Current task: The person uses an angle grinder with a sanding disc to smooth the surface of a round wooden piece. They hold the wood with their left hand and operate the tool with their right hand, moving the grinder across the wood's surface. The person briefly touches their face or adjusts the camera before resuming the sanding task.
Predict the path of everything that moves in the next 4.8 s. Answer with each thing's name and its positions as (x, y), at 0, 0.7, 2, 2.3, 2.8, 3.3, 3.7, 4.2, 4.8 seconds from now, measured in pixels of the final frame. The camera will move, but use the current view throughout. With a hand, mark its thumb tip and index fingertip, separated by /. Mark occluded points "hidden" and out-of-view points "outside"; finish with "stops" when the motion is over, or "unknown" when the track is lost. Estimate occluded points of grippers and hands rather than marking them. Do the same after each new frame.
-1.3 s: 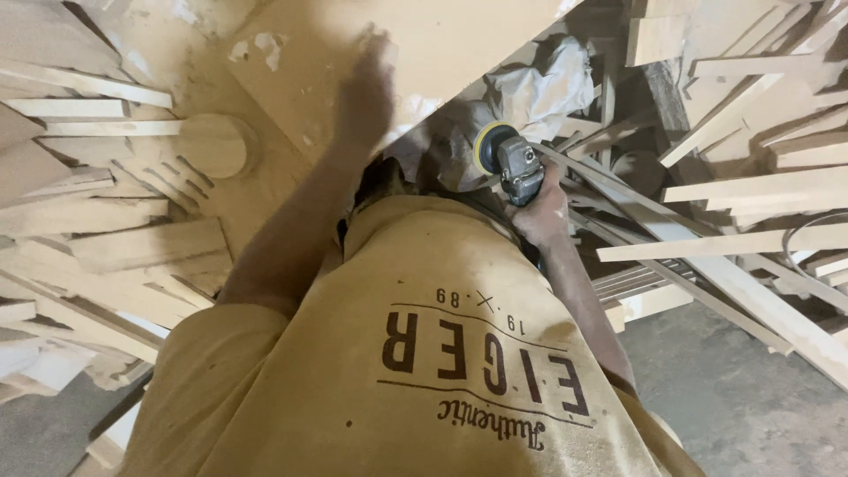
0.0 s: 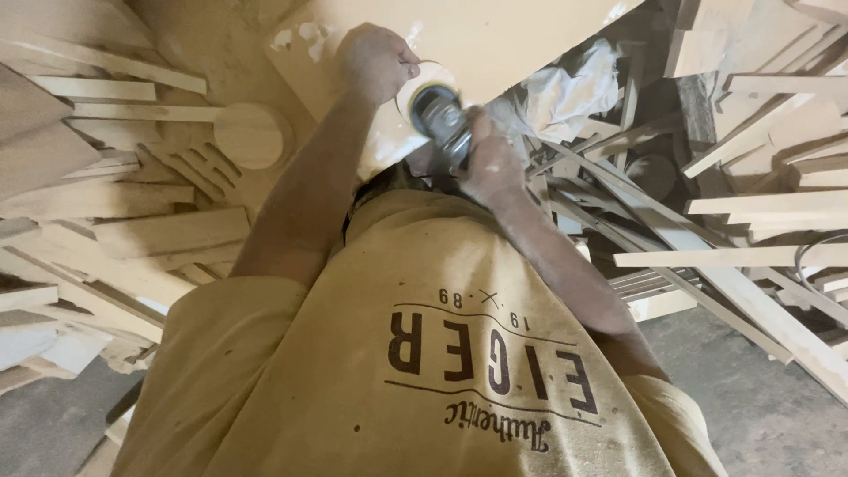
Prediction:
angle grinder with yellow sanding disc: (449, 131) (528, 164) (495, 156) (450, 168) (453, 168) (528, 178) (572, 179) (584, 155) (585, 162)
round pale wooden disc: (425, 87) (438, 104) (426, 119) (427, 116) (427, 116) (434, 121) (449, 120) (476, 121) (484, 138)
left hand: (419, 69)/(417, 61) (414, 115)/(469, 97) (429, 92)/(392, 87) (420, 94)/(420, 90) (418, 96)/(420, 91) (434, 119)/(428, 75) (458, 123)/(447, 99) (477, 141)/(471, 98) (487, 142)/(469, 99)
right hand: (472, 176)/(474, 117) (510, 194)/(545, 148) (499, 204)/(512, 139) (479, 205)/(469, 142) (491, 203)/(476, 149) (527, 216)/(546, 165) (550, 211)/(588, 158) (552, 194)/(602, 116) (559, 201)/(605, 128)

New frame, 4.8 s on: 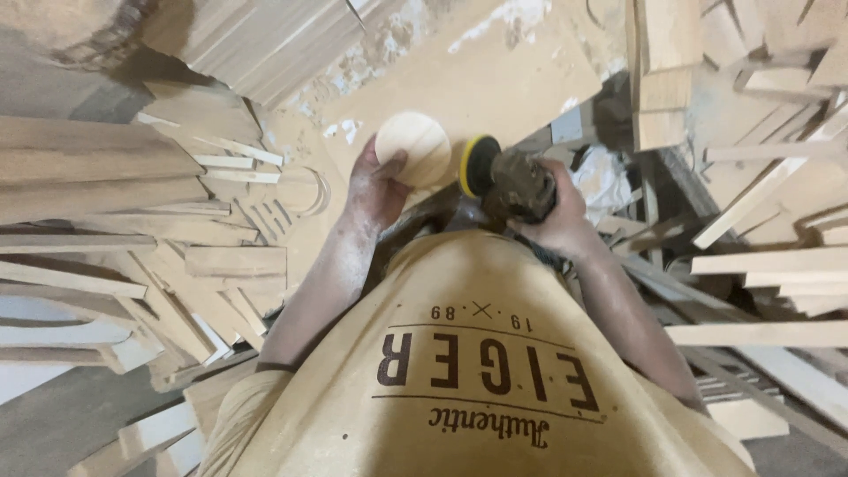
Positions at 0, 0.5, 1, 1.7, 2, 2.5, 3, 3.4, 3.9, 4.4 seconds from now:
angle grinder with yellow sanding disc: (521, 188) (529, 177) (511, 174) (470, 172) (465, 160) (449, 165) (479, 179) (542, 120) (519, 88) (494, 101)
round pale wooden disc: (412, 148) (439, 148) (418, 139) (385, 104) (386, 109) (379, 91) (373, 117) (386, 180) (328, 222) (301, 206)
left hand: (412, 148)/(399, 122) (432, 146)/(424, 129) (410, 129)/(404, 116) (371, 102)/(363, 83) (355, 95)/(367, 87) (365, 94)/(361, 76) (349, 103)/(367, 100) (369, 163)/(369, 178) (317, 210)/(308, 232) (298, 192)/(282, 191)
right hand: (505, 223)/(533, 161) (504, 211)/(541, 147) (486, 206)/(525, 146) (445, 205)/(483, 150) (439, 192)/(478, 138) (415, 194)/(459, 143) (444, 205)/(492, 160) (522, 126)/(554, 98) (539, 67)/(505, 82) (480, 134)/(486, 125)

